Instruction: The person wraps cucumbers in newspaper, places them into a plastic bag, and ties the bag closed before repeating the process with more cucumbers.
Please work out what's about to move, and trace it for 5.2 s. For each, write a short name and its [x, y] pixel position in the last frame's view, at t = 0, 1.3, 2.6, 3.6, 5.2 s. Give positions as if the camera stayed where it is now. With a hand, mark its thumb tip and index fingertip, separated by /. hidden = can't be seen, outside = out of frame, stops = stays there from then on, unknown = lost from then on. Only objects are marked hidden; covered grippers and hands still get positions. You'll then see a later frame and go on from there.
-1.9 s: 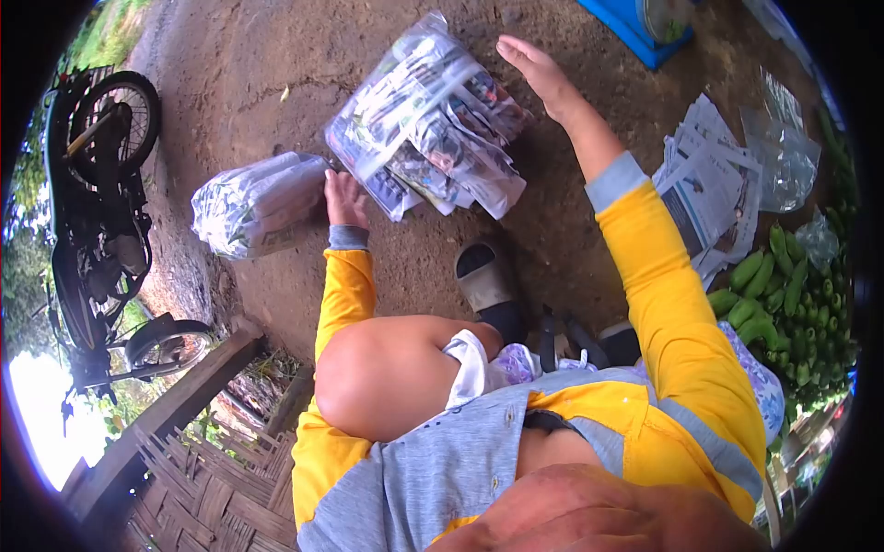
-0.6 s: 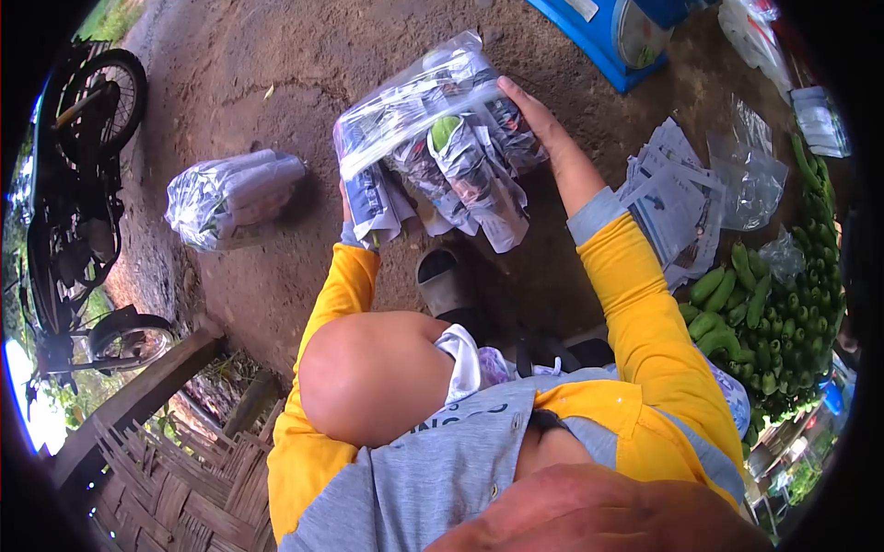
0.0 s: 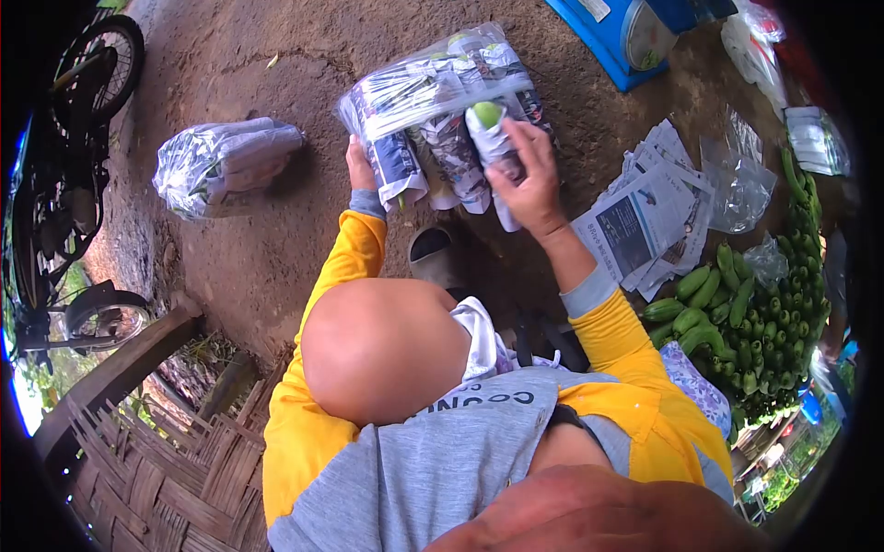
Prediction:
clear plastic bag of wrapped cucumbers: [435, 117] [427, 113] [429, 107] [437, 112] outside
newspaper-wrapped cucumber: [497, 155] [652, 208] stops
left hand: [351, 139]/[374, 130] [408, 162]/[366, 119] [398, 139]/[401, 131] [346, 141]/[356, 143] unknown
right hand: [494, 171]/[510, 120] [424, 164]/[407, 137] [438, 174]/[439, 174] [561, 88]/[551, 91] unknown

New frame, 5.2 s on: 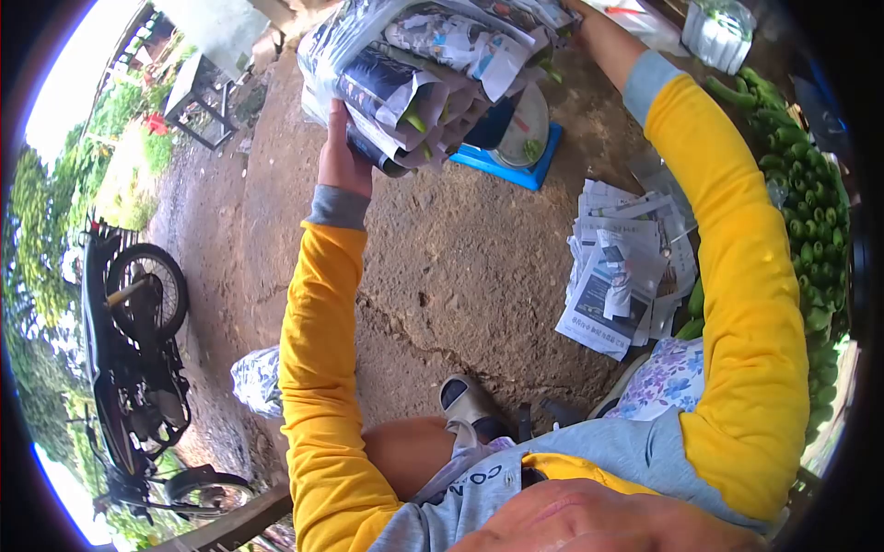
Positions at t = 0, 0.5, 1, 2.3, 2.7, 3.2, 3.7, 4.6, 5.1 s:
clear plastic bag of wrapped cucumbers: [428, 69] [408, 65] [395, 63] [443, 103] [370, 223] [409, 290] [397, 280] [401, 296] [400, 301]

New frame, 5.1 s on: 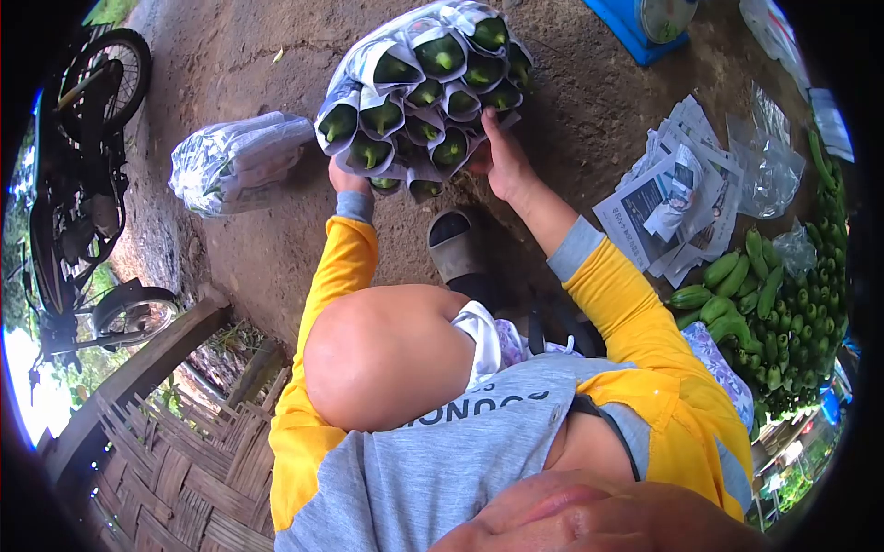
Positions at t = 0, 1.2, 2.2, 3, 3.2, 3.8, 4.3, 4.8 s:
clear plastic bag of wrapped cucumbers: [421, 97] [489, 117] [483, 123] [483, 133] [469, 135] [481, 113] [472, 116] [469, 113]
newspaper-wrapped cucumber: [674, 193] [674, 193] [674, 193] [674, 193] [674, 193] [674, 193] [679, 196] [658, 180]
left hand: [355, 141]/[354, 136] [455, 194]/[440, 183] [455, 201]/[440, 197] [366, 138]/[392, 130] [378, 150]/[362, 119] [482, 175]/[467, 118] [484, 166]/[472, 113] [494, 135]/[473, 129]
right hand: [488, 110]/[472, 115] [554, 156]/[547, 144] [511, 188]/[527, 137] [460, 209]/[474, 158] [449, 228]/[465, 158] [446, 212]/[461, 150] [680, 193]/[696, 195] [651, 188]/[663, 194]

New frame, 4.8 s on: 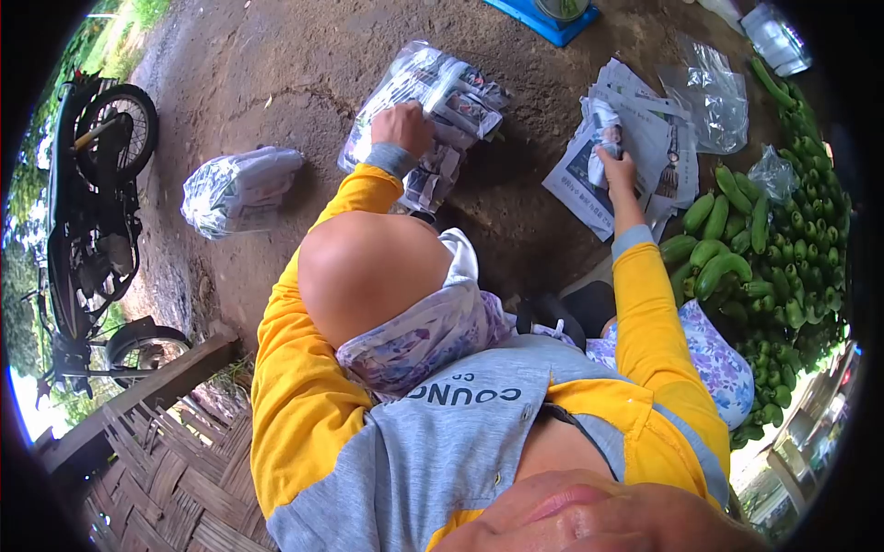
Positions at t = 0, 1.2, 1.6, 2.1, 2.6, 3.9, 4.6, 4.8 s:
newspaper-wrapped cucumber: [605, 142] hidden [512, 124] hidden hidden hidden hidden hidden
long green cucumber: hidden hidden hidden hidden hidden [734, 252] [618, 178] [611, 183]
newspaper sheet with dark blue picture: [583, 179] [583, 179] [583, 179] [583, 179] [583, 179] [583, 179] [623, 158] [626, 162]
left hand: [428, 118]/[412, 120] [426, 120]/[414, 123] [434, 132]/[423, 121] [579, 171]/[589, 152] [774, 381]/[783, 380] [566, 214]/[597, 188] [588, 198]/[591, 197] [587, 195]/[593, 193]
right hand: [597, 147]/[614, 153] [423, 116]/[431, 112] [537, 178]/[532, 130] [816, 380]/[813, 374] [736, 339]/[735, 336] [727, 267]/[732, 251] [626, 211]/[633, 199] [602, 235]/[607, 224]

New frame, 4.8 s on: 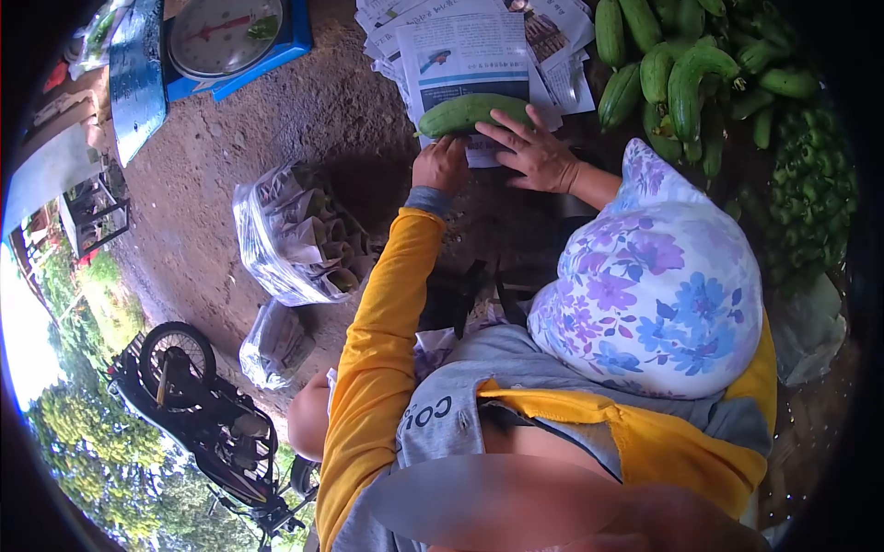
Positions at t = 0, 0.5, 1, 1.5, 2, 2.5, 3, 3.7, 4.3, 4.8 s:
long green cucumber: [472, 115] [478, 115] [475, 112] [473, 111] [482, 108] [482, 111] [471, 98] [438, 98] [354, 176] [274, 227]
newspaper sheet with dark blue picture: [467, 76] [470, 75] [466, 72] [466, 72] [468, 70] [462, 71] [456, 61] [441, 99] [370, 150] [296, 180]
left hand: [463, 150]/[466, 142] [456, 148]/[465, 137] [471, 157]/[468, 138] [460, 144]/[457, 135] [471, 139]/[465, 132] [472, 141]/[464, 133] [458, 94]/[450, 92] [456, 103]/[445, 87] [361, 222]/[339, 159] [232, 247]/[218, 214]
right hand: [512, 174]/[506, 160] [490, 165]/[483, 155] [501, 142]/[502, 139] [509, 129]/[510, 126] [506, 131]/[503, 123] [501, 132]/[506, 126] [477, 125]/[477, 112] [454, 89]/[453, 89] [405, 194]/[298, 152] [273, 238]/[266, 197]

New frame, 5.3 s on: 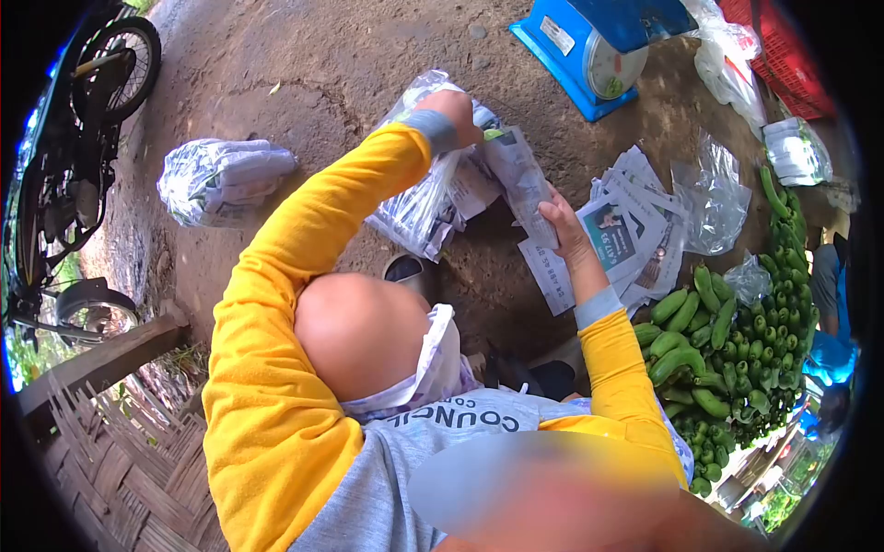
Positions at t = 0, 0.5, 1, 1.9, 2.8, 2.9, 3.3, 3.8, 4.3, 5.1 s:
clear plastic bag of wrapped cucumbers: [435, 179] [401, 145] [425, 168] [439, 169] [450, 165] stops
long green cucumber: [522, 184] [489, 140] [492, 130] [470, 114] hidden hidden hidden hidden hidden hidden
newspaper sheet with dark blue picture: [522, 186] [489, 140] [500, 135] [477, 118] hidden hidden hidden hidden hidden hidden
short green cucumber: hidden hidden hidden hidden hidden hidden hidden hidden [702, 377] [596, 253]
left hand: [474, 135]/[461, 124] [485, 122]/[475, 118] [455, 74]/[453, 72] [431, 70]/[438, 88] unknown
right hand: [546, 204]/[526, 178] [477, 158]/[487, 121] [515, 170]/[526, 129] [486, 150]/[502, 113] unknown

